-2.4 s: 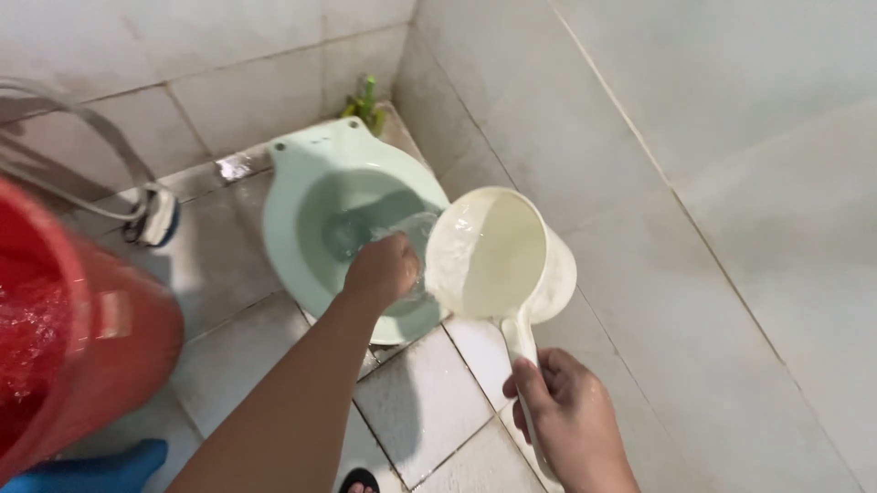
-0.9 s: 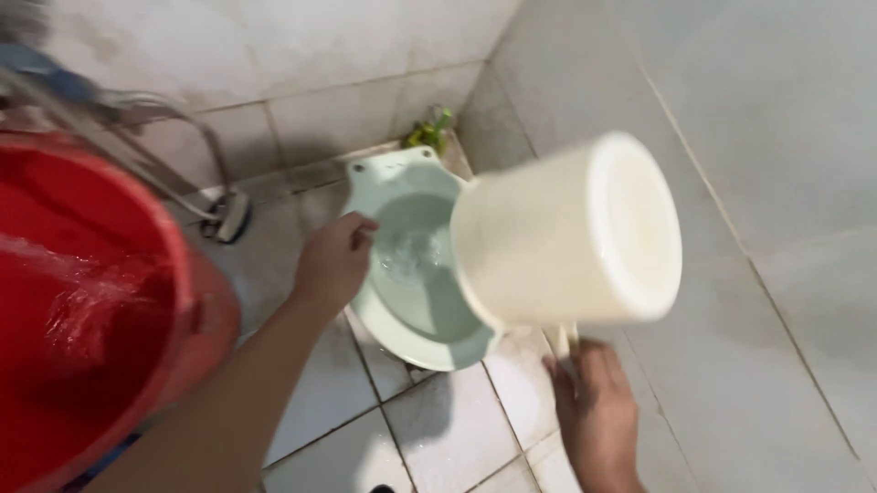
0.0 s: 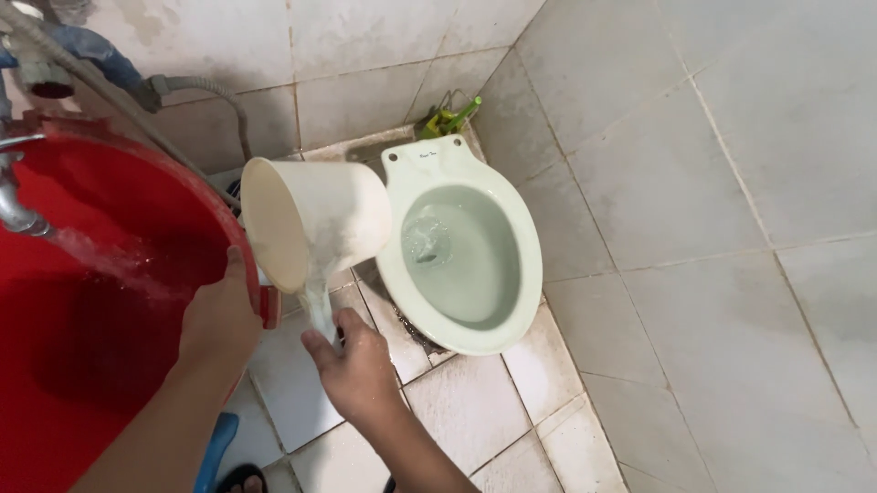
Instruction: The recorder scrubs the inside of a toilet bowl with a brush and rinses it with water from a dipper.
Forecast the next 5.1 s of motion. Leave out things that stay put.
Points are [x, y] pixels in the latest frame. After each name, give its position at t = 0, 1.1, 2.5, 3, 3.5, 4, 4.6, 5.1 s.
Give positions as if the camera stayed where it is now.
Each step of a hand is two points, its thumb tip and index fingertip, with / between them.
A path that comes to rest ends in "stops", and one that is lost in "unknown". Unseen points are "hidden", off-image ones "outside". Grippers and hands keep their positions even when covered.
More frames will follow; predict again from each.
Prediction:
cream plastic water dipper: [315, 227] [311, 234] [194, 315] outside outside outside outside [73, 361]
left hand: [245, 305]/[229, 245] [258, 313]/[231, 242] outside outside outside outside outside outside
right hand: [306, 334]/[333, 328] [294, 347]/[322, 339] [190, 333]/[202, 336] [121, 314]/[143, 347] outside outside outside [212, 396]/[214, 346]

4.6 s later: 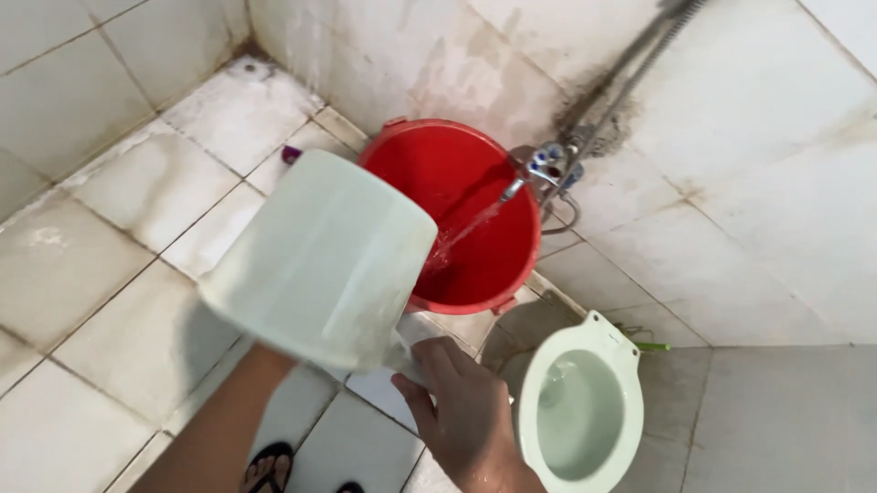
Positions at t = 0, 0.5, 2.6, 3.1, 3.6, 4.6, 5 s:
cream plastic water dipper: [323, 263] [475, 249] [137, 358] [366, 492] outside outside outside
left hand: [324, 317]/[318, 293] [371, 205]/[360, 244] outside [370, 253]/[371, 250] [542, 410]/[541, 405] [531, 354]/[527, 345] [512, 306]/[511, 300]
right hand: [399, 380]/[417, 349] [497, 311]/[505, 297] [281, 388]/[276, 393] unknown

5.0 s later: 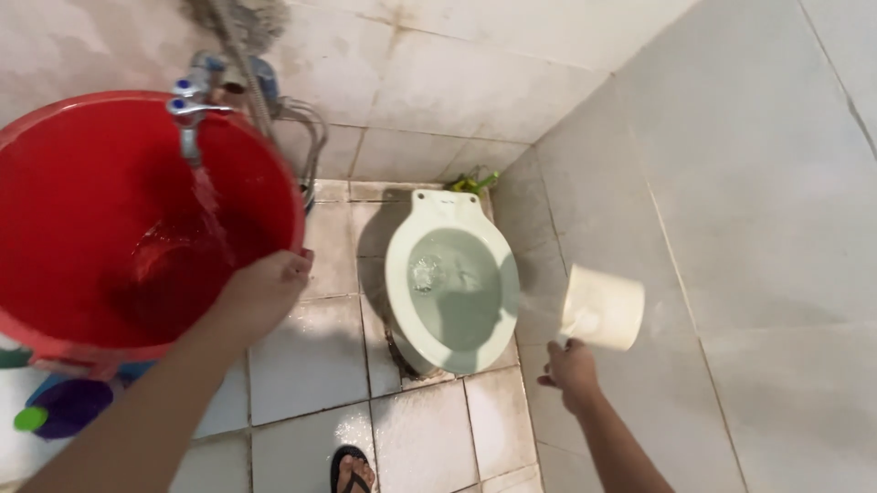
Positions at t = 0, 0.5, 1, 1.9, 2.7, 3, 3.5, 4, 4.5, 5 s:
cream plastic water dipper: [600, 310] [244, 272] [225, 271] [127, 218] [438, 296] [524, 378] [534, 383] [538, 292] [622, 289] [615, 342]
left hand: [301, 280]/[306, 269] outside outside [67, 250]/[1, 192] [389, 312]/[386, 323] [438, 340]/[437, 344] [485, 351]/[486, 350] [463, 270]/[460, 279] [528, 287]/[527, 292] [546, 336]/[543, 325]
right hand: [550, 342]/[556, 343] [324, 335]/[338, 314] [211, 279]/[221, 280] [249, 286]/[218, 301] [467, 373]/[443, 376] [546, 464]/[539, 445] [527, 467]/[528, 461] [519, 365]/[518, 368] [607, 361]/[600, 372] [594, 400]/[601, 401]

